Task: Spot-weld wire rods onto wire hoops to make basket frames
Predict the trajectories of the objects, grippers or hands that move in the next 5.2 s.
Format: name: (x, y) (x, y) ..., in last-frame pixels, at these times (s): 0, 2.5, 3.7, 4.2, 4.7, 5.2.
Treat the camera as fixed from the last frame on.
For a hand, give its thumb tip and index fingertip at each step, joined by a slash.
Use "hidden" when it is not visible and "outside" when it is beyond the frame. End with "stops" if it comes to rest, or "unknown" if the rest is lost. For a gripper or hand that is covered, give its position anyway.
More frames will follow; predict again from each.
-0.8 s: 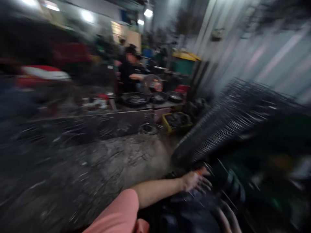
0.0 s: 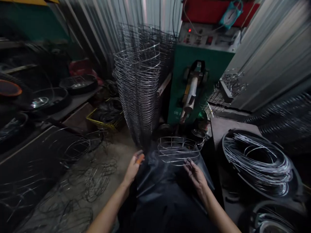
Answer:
wire basket frame: (178, 151) (171, 150) (173, 137) (175, 135) stops
U-shaped wire rod: hidden (289, 130) (196, 129) (194, 126) stops
left hand: (143, 155)/(143, 151) (171, 148)/(169, 147) (174, 128)/(171, 129) (178, 126)/(173, 127) (179, 124)/(174, 125) (179, 123)/(175, 125)
right hand: (190, 160)/(189, 159) (299, 149)/(286, 148) (202, 131)/(202, 132) (199, 127)/(197, 128) stops

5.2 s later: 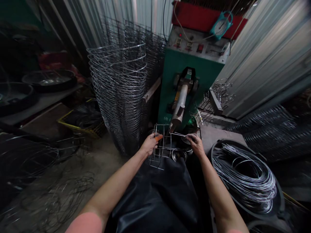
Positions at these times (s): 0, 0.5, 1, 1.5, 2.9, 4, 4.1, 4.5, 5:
wire basket frame: (162, 147) (161, 147) (160, 141) (161, 142) (162, 140) (161, 176) (167, 176) (159, 168) (158, 164)
U-shaped wire rod: (183, 136) (184, 138) (181, 136) (180, 135) (180, 132) (196, 166) (192, 164) (185, 158) (184, 149)
left hand: (165, 136)/(160, 136) (164, 135)/(160, 136) (163, 134)/(160, 135) (164, 133)/(159, 133) (165, 128)/(161, 129) (143, 155)/(156, 161) (142, 156)/(152, 157) (160, 169)/(153, 154) (157, 161)/(151, 148)
right hand: (187, 137)/(186, 137) (198, 142)/(196, 138) (183, 140)/(182, 140) (182, 138)/(180, 138) (181, 134)/(180, 135) (177, 212)/(171, 206) (181, 195)/(175, 194) (168, 176)/(165, 177) (197, 149)/(199, 148)

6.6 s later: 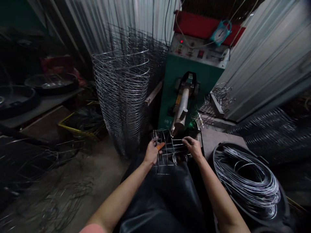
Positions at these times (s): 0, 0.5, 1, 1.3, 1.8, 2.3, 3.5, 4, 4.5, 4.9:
wire basket frame: (164, 151) (166, 150) (165, 148) (164, 147) (165, 145) (165, 143) (153, 173) (146, 192) (162, 196) (160, 217)
U-shaped wire rod: (180, 142) (182, 140) (181, 139) (180, 139) (181, 137) (180, 135) (184, 154) (193, 151) (173, 139) (168, 144)
left hand: (165, 142)/(158, 138) (166, 140)/(160, 136) (166, 139)/(160, 134) (165, 139)/(158, 133) (165, 137)/(158, 132) (165, 134)/(158, 130) (136, 156)/(141, 147) (174, 157)/(185, 142) (157, 141)/(160, 138) (161, 144)/(162, 142)

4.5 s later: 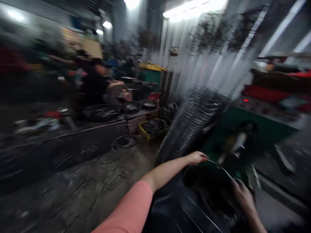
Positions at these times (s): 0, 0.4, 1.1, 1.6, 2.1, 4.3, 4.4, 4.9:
wire basket frame: (197, 215) outside outside (196, 229) (195, 224) (197, 220) (193, 223) (195, 188)
U-shaped wire rod: (221, 168) (213, 172) (214, 173) (219, 170) (218, 169) (214, 166) (214, 166) (223, 184)
left hand: (209, 160)/(210, 161) (208, 167)/(207, 167) (207, 168)/(211, 169) (211, 166)/(216, 167) (212, 165)/(216, 166) (177, 194)/(179, 199) (176, 196)/(176, 197) (195, 192)/(187, 182)
right hand: (223, 171)/(219, 168) (225, 186)/(223, 180) (226, 188)/(221, 178) (229, 183)/(225, 176) (228, 181)/(224, 176) unknown

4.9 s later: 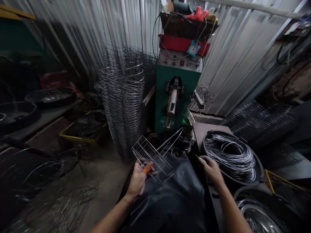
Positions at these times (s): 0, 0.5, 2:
wire basket frame: (152, 161) (151, 158) (154, 145)
U-shaped wire rod: (171, 140) (168, 140) (166, 132)
left hand: (153, 165)/(144, 160) (151, 160)/(144, 157) (154, 141)/(147, 142)
right hand: (202, 159)/(200, 162) (173, 137)/(173, 143) (170, 128)/(170, 131)

